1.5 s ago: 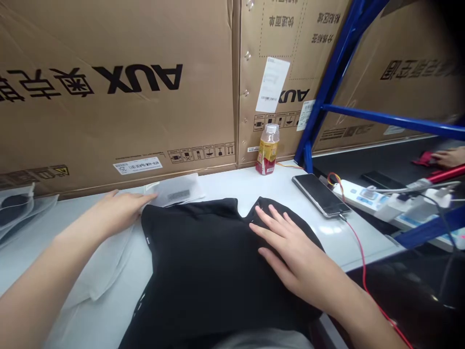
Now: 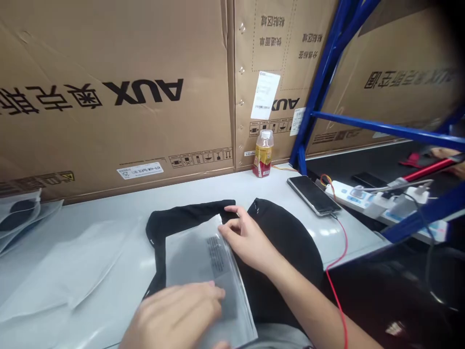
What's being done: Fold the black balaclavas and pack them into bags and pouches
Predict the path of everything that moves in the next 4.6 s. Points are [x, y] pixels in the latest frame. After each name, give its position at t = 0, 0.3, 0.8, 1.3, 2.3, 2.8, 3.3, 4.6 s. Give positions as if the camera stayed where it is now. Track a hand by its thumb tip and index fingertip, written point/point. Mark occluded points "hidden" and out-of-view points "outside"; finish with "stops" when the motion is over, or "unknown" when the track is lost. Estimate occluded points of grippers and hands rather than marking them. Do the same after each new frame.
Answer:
frosted zip pouch: [206, 274] [204, 291] [173, 265] [178, 275] [189, 261] [134, 266] [64, 273] [64, 273]
black balaclava: hidden hidden [170, 261] [176, 268] [205, 242] [237, 234] [206, 245] [228, 261]
left hand: [212, 295]/[219, 283] [219, 220]/[219, 229] [177, 197]/[175, 204] [188, 204]/[187, 212] [179, 238]/[153, 204] unknown
right hand: [219, 225]/[220, 216] [220, 217]/[223, 231] [206, 281]/[223, 301] [214, 254]/[202, 255] [216, 245]/[218, 248] [249, 219]/[243, 208] [218, 234]/[212, 223] [275, 268]/[264, 242]

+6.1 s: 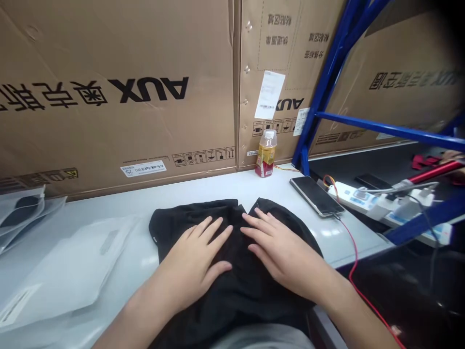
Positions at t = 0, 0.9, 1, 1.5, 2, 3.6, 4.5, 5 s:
black balaclava: [236, 267] [233, 271] [233, 272] [234, 269] [232, 268] [242, 266] [223, 260] [230, 265]
left hand: [225, 261]/[231, 230] [211, 281]/[210, 241] [208, 282]/[208, 243] [227, 274]/[222, 236] [223, 273]/[218, 236] [211, 273]/[212, 235] [184, 231]/[189, 233] unknown
right hand: [255, 248]/[239, 233] [253, 249]/[253, 223] [255, 248]/[254, 222] [245, 255]/[241, 227] unknown

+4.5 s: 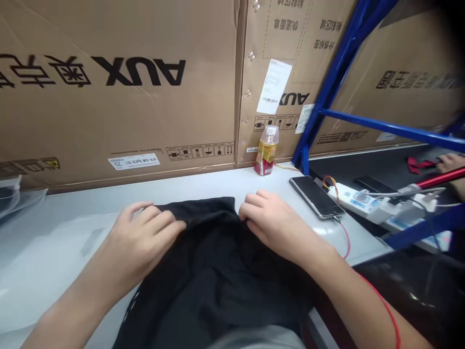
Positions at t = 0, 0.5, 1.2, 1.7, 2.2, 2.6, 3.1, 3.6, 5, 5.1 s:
black balaclava: [218, 262] [225, 267] [225, 250] [227, 253] [234, 247] [216, 254] [223, 253] [220, 248] stops
right hand: [251, 216]/[244, 222] [307, 315]/[288, 292] [271, 236]/[258, 223] [258, 257]/[248, 228] [278, 231]/[285, 227] [240, 284]/[221, 262] [245, 273]/[227, 247] [229, 260]/[237, 242] [225, 259]/[218, 231] [223, 258]/[218, 230]

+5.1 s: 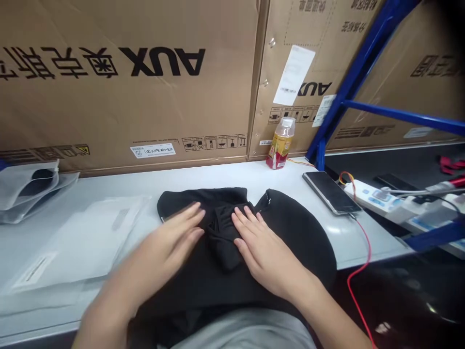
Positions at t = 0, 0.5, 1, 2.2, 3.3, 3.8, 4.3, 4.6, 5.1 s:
frosted zip pouch: [81, 242] [86, 240] hidden hidden [192, 241] [185, 249] [199, 264] [198, 262] [190, 253]
black balaclava: [230, 236] [230, 236] [232, 237] [229, 241] [224, 246] [208, 249] [202, 263] [202, 259] [197, 251]
left hand: [196, 234]/[200, 213] [109, 237]/[103, 238] unknown
right hand: [236, 241]/[231, 216] [235, 242]/[230, 217] [237, 249]/[223, 226] [229, 238]/[243, 226] [236, 251]/[228, 219] [213, 262]/[202, 244] [227, 277]/[200, 244] [218, 286]/[192, 250] [241, 254]/[221, 241]

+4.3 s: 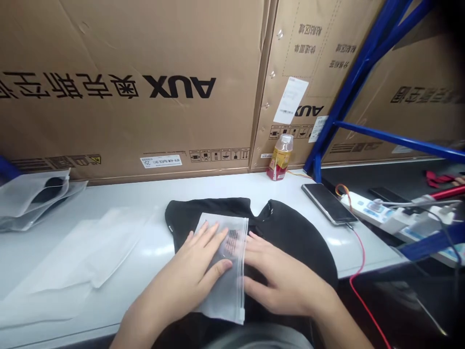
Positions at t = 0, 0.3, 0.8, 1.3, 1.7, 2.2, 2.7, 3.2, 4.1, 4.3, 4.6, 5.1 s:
frosted zip pouch: [215, 268] [213, 265] [206, 257] [226, 250] [218, 250] [221, 248] [210, 251] [207, 250] [209, 253] [209, 252] [210, 254] [214, 285]
black balaclava: [216, 268] [215, 265] [209, 257] [228, 253] [219, 253] [221, 252] [212, 253] [212, 254] [211, 256] [210, 255] [212, 257] [218, 285]
left hand: [226, 262]/[229, 231] [228, 279]/[232, 236] [237, 307]/[242, 252] [205, 294]/[232, 254] [185, 279]/[201, 280] unknown
right hand: [239, 282]/[214, 249] [230, 290]/[207, 255] [249, 261]/[231, 248] [262, 261]/[250, 254] [236, 279]/[225, 275] [201, 290]/[194, 285] [226, 269]/[227, 278] [242, 260]/[237, 263] [233, 274]/[231, 282] [227, 279]/[230, 283] [235, 272]/[236, 282] [268, 302]/[281, 311]

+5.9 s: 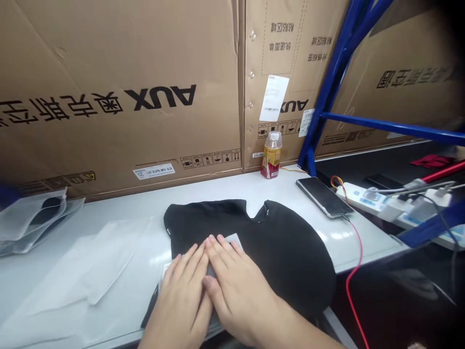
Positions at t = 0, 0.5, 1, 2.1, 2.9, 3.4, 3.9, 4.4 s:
frosted zip pouch: [204, 276] [210, 268] [185, 154] [197, 188] stops
black balaclava: [210, 276] [213, 268] [188, 152] [199, 187] stops
black balaclava: [251, 257] [251, 257] [251, 257] [240, 254] [226, 254] [226, 256] [232, 253] [230, 250]
left hand: [206, 282]/[214, 246] [204, 311]/[222, 269] [167, 177]/[180, 158] [209, 267]/[216, 236] [183, 210]/[181, 213] [174, 220]/[189, 217] [178, 337]/[191, 292] unknown
right hand: [206, 278]/[203, 244] [236, 262]/[227, 235] [249, 275]/[236, 238] [279, 205]/[274, 207] [239, 202]/[231, 200] [247, 214]/[234, 216] [309, 305]/[282, 266] [293, 228]/[288, 223]

